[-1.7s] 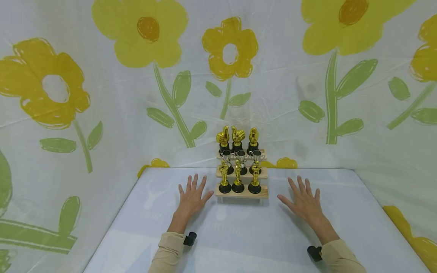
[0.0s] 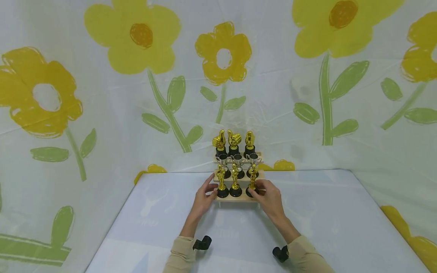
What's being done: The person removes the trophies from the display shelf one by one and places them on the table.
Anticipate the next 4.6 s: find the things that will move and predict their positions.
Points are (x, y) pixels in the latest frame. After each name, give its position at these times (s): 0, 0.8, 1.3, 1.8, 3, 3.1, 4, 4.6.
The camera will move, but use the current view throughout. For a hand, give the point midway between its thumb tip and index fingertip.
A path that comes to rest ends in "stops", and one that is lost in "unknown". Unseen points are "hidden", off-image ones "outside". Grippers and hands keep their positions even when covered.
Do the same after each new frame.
gold figure statuette on black base: (253, 182) (253, 182) (253, 182) (258, 182) (273, 176) stops
right hand: (251, 188) (250, 189) (250, 188) (255, 189) (270, 183) stops

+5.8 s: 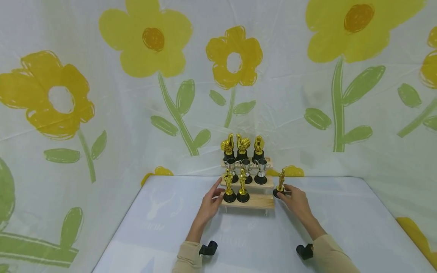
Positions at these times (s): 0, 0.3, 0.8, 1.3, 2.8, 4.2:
right hand: (281, 191) (280, 194) (273, 193) (268, 196) (241, 193) (240, 194)

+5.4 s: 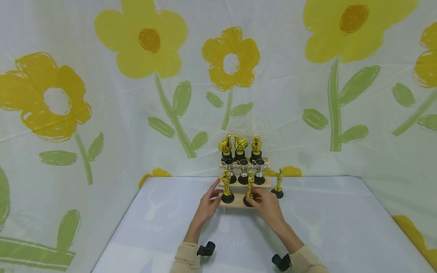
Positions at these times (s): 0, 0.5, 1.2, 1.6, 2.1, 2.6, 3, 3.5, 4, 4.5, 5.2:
gold figure statuette on black base: (250, 189) (263, 189) (279, 188) (287, 187) (293, 186) stops
right hand: (247, 196) (260, 196) (276, 196) (283, 194) (289, 193) (291, 191) (291, 189) (290, 191) stops

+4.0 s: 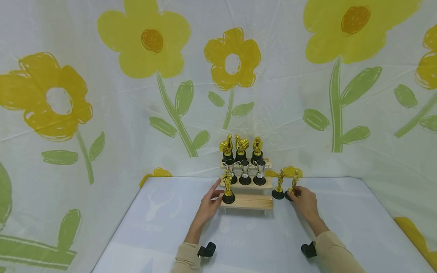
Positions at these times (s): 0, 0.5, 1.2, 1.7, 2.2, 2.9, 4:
right hand: (291, 192) (291, 192) (290, 194) (289, 200) (278, 198) (258, 193) (236, 192)

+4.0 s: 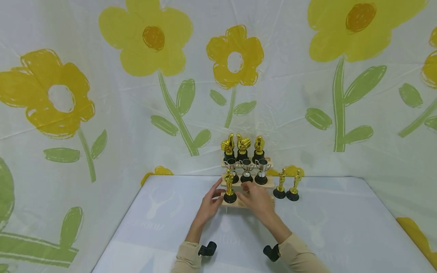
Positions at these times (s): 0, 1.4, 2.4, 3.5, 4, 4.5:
gold figure statuette on black base: (229, 187) (230, 186) (230, 187) (248, 192) (261, 194) (274, 194)
right hand: (238, 191) (227, 193) (227, 193) (245, 201) (257, 201) (271, 201)

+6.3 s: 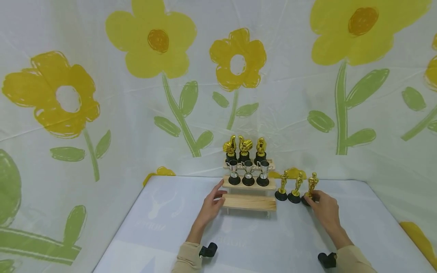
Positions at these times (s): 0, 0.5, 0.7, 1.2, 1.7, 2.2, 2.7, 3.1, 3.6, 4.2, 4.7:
right hand: (309, 197) (309, 197) (308, 196) (309, 197) (309, 198) (310, 199) (302, 208) (296, 201) (290, 195) (278, 185) (267, 179)

